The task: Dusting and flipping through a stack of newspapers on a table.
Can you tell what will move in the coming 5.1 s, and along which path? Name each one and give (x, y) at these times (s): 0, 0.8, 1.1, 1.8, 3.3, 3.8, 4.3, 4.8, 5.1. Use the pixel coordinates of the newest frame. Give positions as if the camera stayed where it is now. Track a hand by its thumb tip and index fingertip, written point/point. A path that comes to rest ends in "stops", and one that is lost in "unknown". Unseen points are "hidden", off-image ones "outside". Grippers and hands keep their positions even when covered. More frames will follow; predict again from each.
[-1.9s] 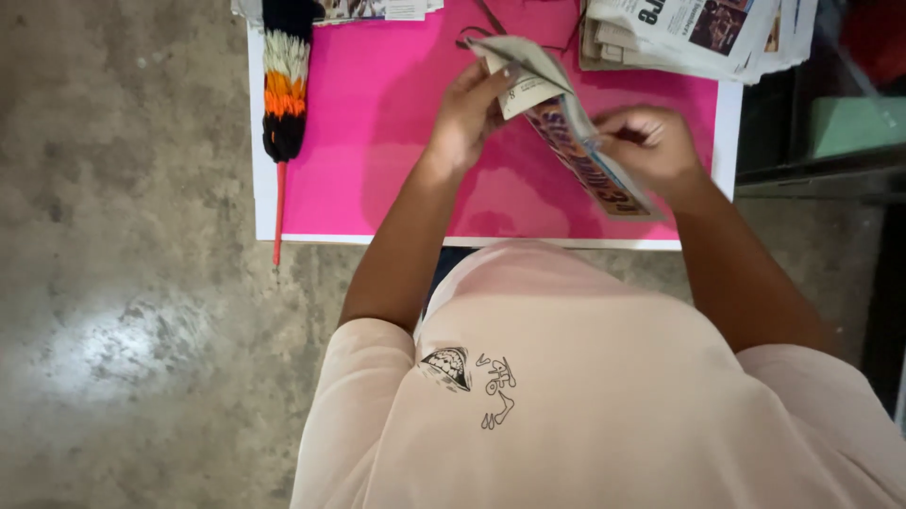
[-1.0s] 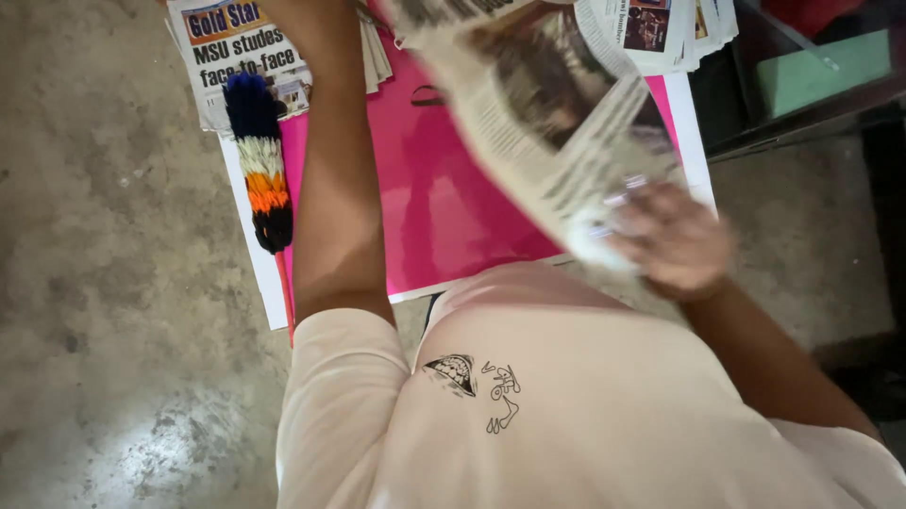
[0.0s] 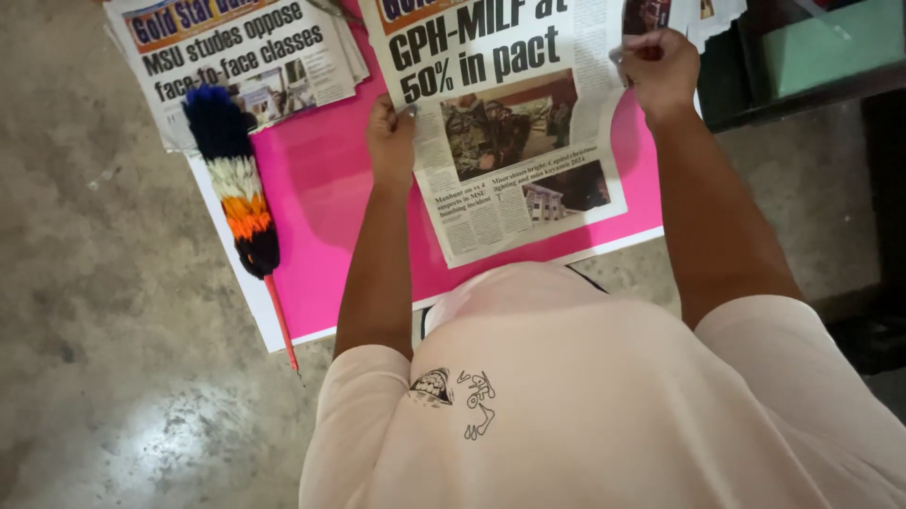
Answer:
Gold Star Daily newspaper: (510, 78) (513, 83) (516, 78) (427, 151) (437, 136) (441, 129) stops
multicolored yarn duster with red handle: (246, 215) (246, 215) (246, 215) (246, 215) (246, 215) (246, 215) (246, 215) (246, 215) (242, 190)
left hand: (413, 115)/(410, 99) (417, 112)/(412, 98) (414, 101)/(405, 78) (316, 213)/(327, 184) (475, 268)/(468, 224) (477, 268)/(474, 224) (481, 281)/(477, 229) (447, 269)/(439, 229) (292, 267)/(245, 269)
right hand: (619, 63)/(628, 45) (629, 57)/(620, 27) (627, 73)/(627, 57) (460, 208)/(436, 156) unknown

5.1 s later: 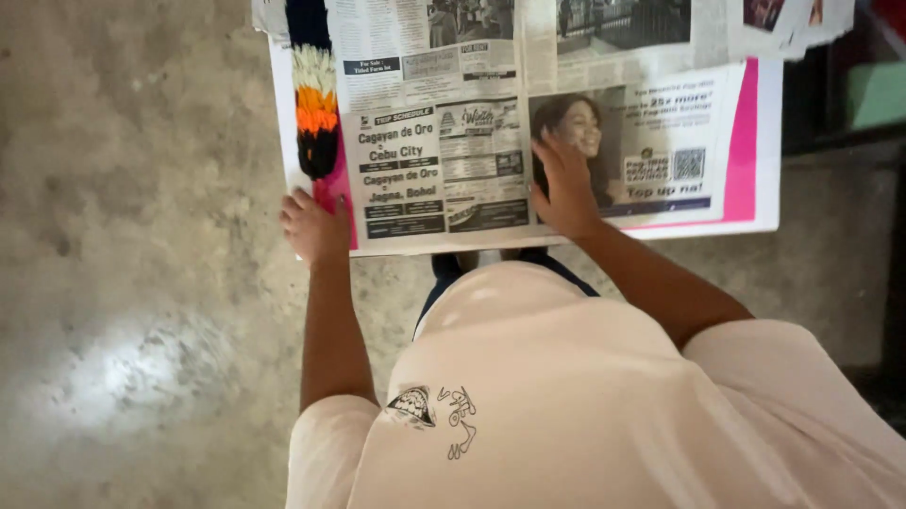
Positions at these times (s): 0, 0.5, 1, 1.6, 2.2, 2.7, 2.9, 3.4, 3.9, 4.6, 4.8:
multicolored yarn duster with red handle: (316, 110) (353, 106) (598, 168) (666, 198) (693, 120) (699, 58) (731, 54) (533, 67) (471, 186) (346, 173) (447, 94)
left hand: (341, 201)/(298, 190) (387, 224)/(387, 213) (486, 274)/(504, 240) (478, 273)/(509, 244) (487, 270)/(527, 246) (529, 261)/(570, 246) (522, 268)/(565, 244) (601, 178)/(591, 166) (457, 286)/(451, 279) (385, 273)/(369, 269) (421, 223)/(409, 207)
right hand: (530, 180)/(531, 139) (399, 244)/(390, 224) (577, 262)/(582, 257) (655, 285)/(650, 275) (631, 243)/(652, 213) (715, 182)/(716, 155) (752, 176)/(752, 148) (584, 212)/(598, 167) (547, 204)/(529, 180) (549, 209)/(529, 182) (555, 221)/(535, 192)

